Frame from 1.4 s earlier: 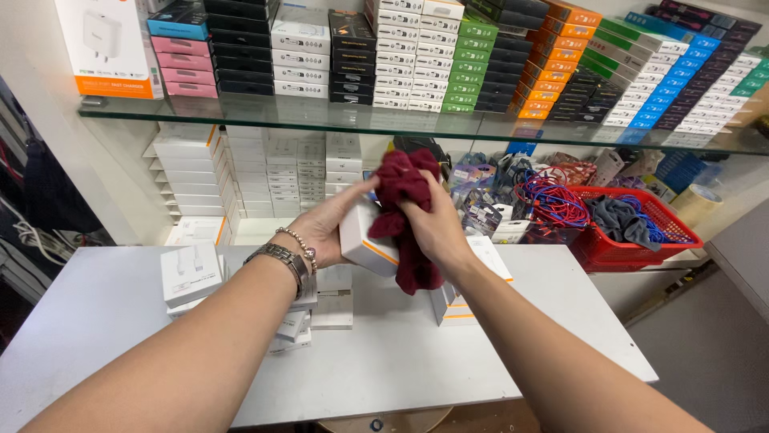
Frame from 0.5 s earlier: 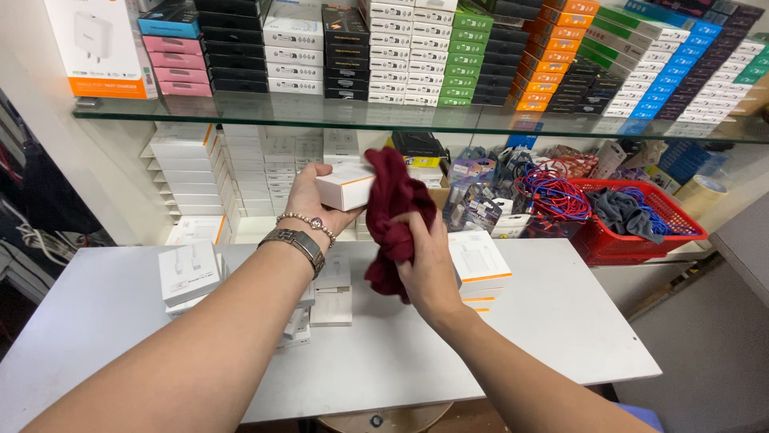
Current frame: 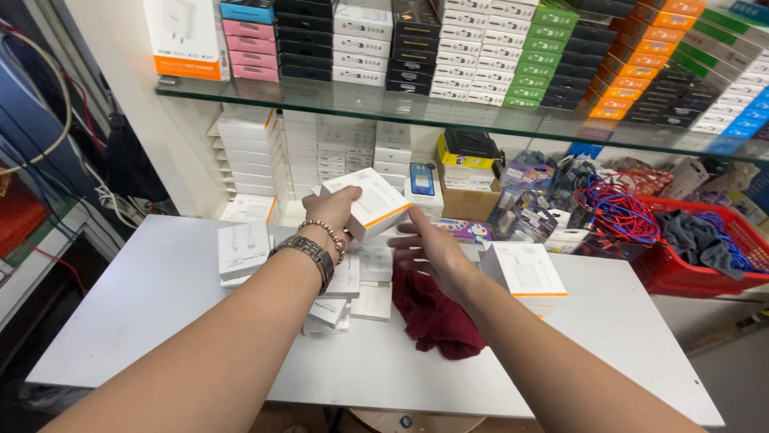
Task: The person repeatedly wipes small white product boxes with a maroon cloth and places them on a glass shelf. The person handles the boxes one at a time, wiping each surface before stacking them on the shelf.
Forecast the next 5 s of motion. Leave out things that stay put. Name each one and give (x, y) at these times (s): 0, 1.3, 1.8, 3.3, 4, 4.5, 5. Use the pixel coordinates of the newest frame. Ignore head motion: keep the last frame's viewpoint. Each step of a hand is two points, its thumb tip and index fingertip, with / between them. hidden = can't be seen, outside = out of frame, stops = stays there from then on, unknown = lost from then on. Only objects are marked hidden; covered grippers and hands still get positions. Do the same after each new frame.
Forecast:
maroon cloth: (435, 313) hidden hidden (527, 257) (556, 294) (569, 238) (531, 245)
white box with orange stripe: (367, 201) (257, 199) (255, 195) (246, 202) stops
white box with orange stripe: (525, 271) (525, 271) (525, 271) (525, 271) (563, 272) (617, 265) (586, 285)
left hand: (360, 189)/(326, 195) (245, 201)/(252, 204) (248, 203)/(251, 204) (453, 222)/(443, 228) (509, 225)/(499, 246) (552, 214)/(563, 224) (524, 249)/(515, 224)
right hand: (409, 214)/(397, 230) (275, 200)/(280, 206) (275, 198)/(290, 205) (535, 229)/(541, 212) (532, 262)/(549, 238) (560, 226)/(582, 229) (527, 203)/(535, 188)

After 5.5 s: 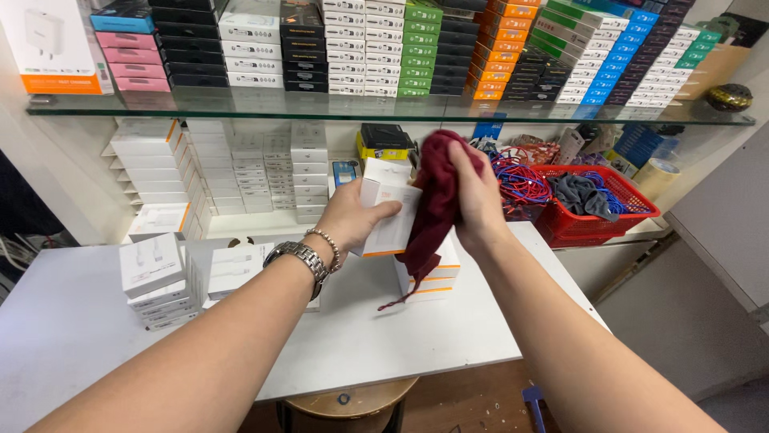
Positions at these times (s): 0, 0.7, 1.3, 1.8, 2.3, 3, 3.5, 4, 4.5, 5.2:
maroon cloth: (437, 202) (364, 264) (358, 238) (358, 299) stops
white box with orange stripe: (388, 213) (366, 200) (340, 204) (290, 192) (214, 175) (157, 200) (161, 200) (148, 210) stops
white box with orange stripe: (440, 256) (440, 256) (440, 256) (440, 256) (440, 256) (440, 256) (440, 256) (440, 256) (440, 256) (428, 241)
left hand: (398, 207)/(392, 193) (357, 172)/(361, 177) (313, 191)/(336, 193) (272, 182)/(252, 199) (198, 189)/(198, 181) (143, 209)/(147, 211) (158, 213)/(151, 211) (209, 168)/(213, 171) (352, 190)/(340, 193) (415, 231)/(410, 245)
right hand: (449, 151)/(439, 149) (409, 181)/(376, 182) (375, 172)/(388, 174) (328, 194)/(311, 210) (241, 185)/(247, 184) (190, 217)/(192, 217) (188, 222)/(200, 219) (209, 180)/(215, 181) (366, 198)/(368, 200) (440, 244)/(448, 251)

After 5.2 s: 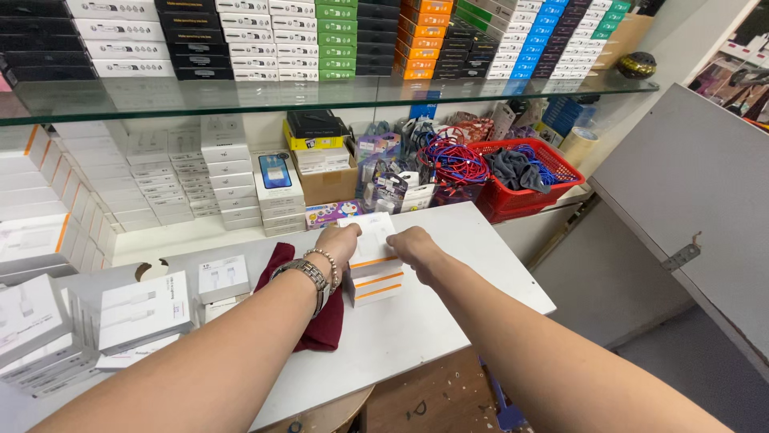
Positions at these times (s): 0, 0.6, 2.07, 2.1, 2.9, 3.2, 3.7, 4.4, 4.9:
maroon cloth: (310, 307) (310, 307) (315, 190) (322, 191) (293, 192) (317, 196) (304, 177) (311, 184) (294, 211)
white box with orange stripe: (371, 242) (253, 195) (258, 203) (263, 204) (251, 225) (258, 198) (256, 214) (255, 219) (233, 234)
left hand: (358, 229)/(355, 244) (243, 188)/(241, 195) (274, 221)/(270, 197) (275, 223)/(272, 199) (257, 158)/(275, 190) (233, 160)/(270, 174) (278, 178)/(282, 191) (274, 208)/(282, 197) (193, 205)/(207, 215)
right hand: (386, 240)/(396, 246) (306, 220)/(308, 220) (302, 180)/(318, 169) (308, 180)/(324, 169) (269, 175)/(288, 166) (300, 168)/(293, 183) (288, 172)/(302, 159) (296, 161)/(290, 163) (282, 222)/(306, 189)

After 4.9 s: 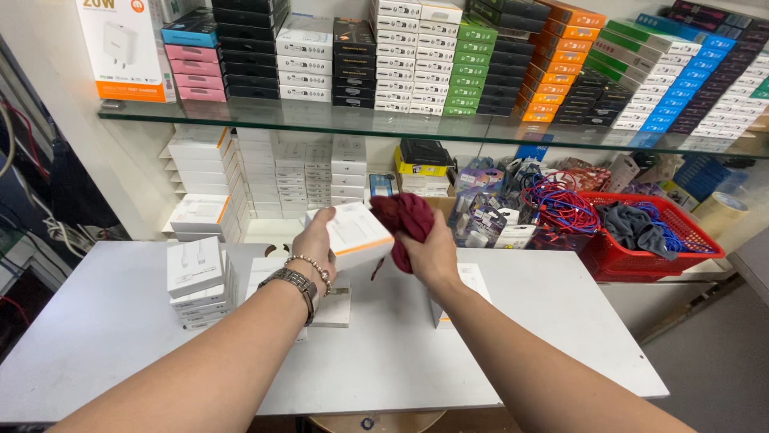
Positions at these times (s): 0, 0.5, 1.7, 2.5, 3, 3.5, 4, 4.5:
maroon cloth: (405, 225) (390, 319) (390, 319) (390, 319) (390, 319) (390, 319) (398, 314) (467, 273)
white box with orange stripe: (354, 235) (342, 238) (216, 202) (217, 204) (197, 200) stops
left hand: (329, 206)/(334, 216) (329, 222)/(326, 228) (204, 227)/(195, 224) (210, 200)/(204, 199) (197, 182)/(183, 204) (352, 202)/(354, 207) (382, 255)/(385, 263) (428, 270)/(423, 275)
right hand: (397, 232)/(421, 208) (385, 246)/(381, 260) (231, 207)/(232, 208) (230, 218)/(239, 219) (235, 191)/(262, 189) (363, 230)/(378, 216) (406, 322)/(405, 294) (473, 266)/(488, 250)

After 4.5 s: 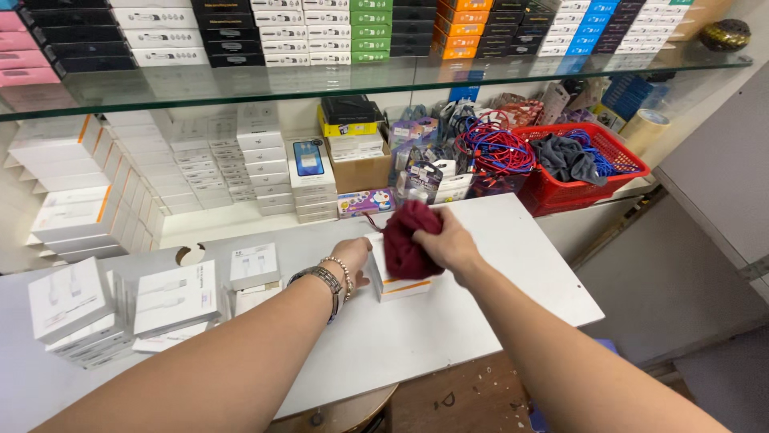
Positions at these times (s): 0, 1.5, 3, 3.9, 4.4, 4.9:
maroon cloth: (411, 239) (392, 197) (383, 204) (371, 181) (378, 193) (381, 209)
white box with orange stripe: (394, 262) (354, 214) (338, 203) (329, 219) (342, 211) (339, 238)
left hand: (370, 243)/(367, 248) (370, 227)/(361, 210) (340, 166)/(356, 176) (346, 220)/(342, 204) (349, 225)/(347, 198) (358, 232)/(349, 200)
right hand: (412, 234)/(428, 213) (379, 179)/(393, 172) (355, 197)/(370, 180) (386, 152)/(368, 158) (355, 183)/(359, 182) (390, 165)/(378, 173)

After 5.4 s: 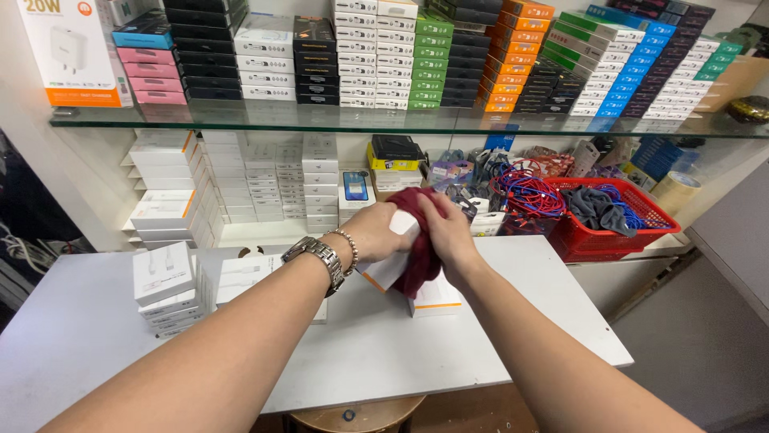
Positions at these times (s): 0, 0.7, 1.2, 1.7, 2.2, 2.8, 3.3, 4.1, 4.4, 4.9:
maroon cloth: (419, 238) (401, 279) (386, 265) (373, 330) (373, 330) (373, 330) (373, 330) (370, 335) (411, 281) (429, 289)
white box with orange stripe: (389, 250) (408, 225) (331, 202) (290, 211) (200, 189) (167, 197) (166, 184) (164, 193) stops
white box with orange stripe: (435, 297) (435, 297) (435, 297) (435, 297) (435, 297) (435, 297) (435, 297) (435, 297) (424, 285) (409, 270)
left hand: (411, 247)/(408, 226) (409, 213)/(405, 199) (315, 187)/(301, 200) (282, 208)/(245, 207) (173, 204)/(173, 197) (152, 207)/(139, 203) (172, 186)/(155, 178) (346, 227)/(347, 227) (357, 250)/(359, 258) (395, 251)/(403, 267)
right hand: (424, 202)/(420, 203) (436, 212)/(422, 208) (397, 229)/(404, 229) (327, 226)/(323, 233) (226, 202)/(232, 201) (192, 209)/(202, 204) (201, 190)/(212, 194) (355, 344)/(356, 296) (411, 259)/(421, 251) (427, 267)/(442, 258)

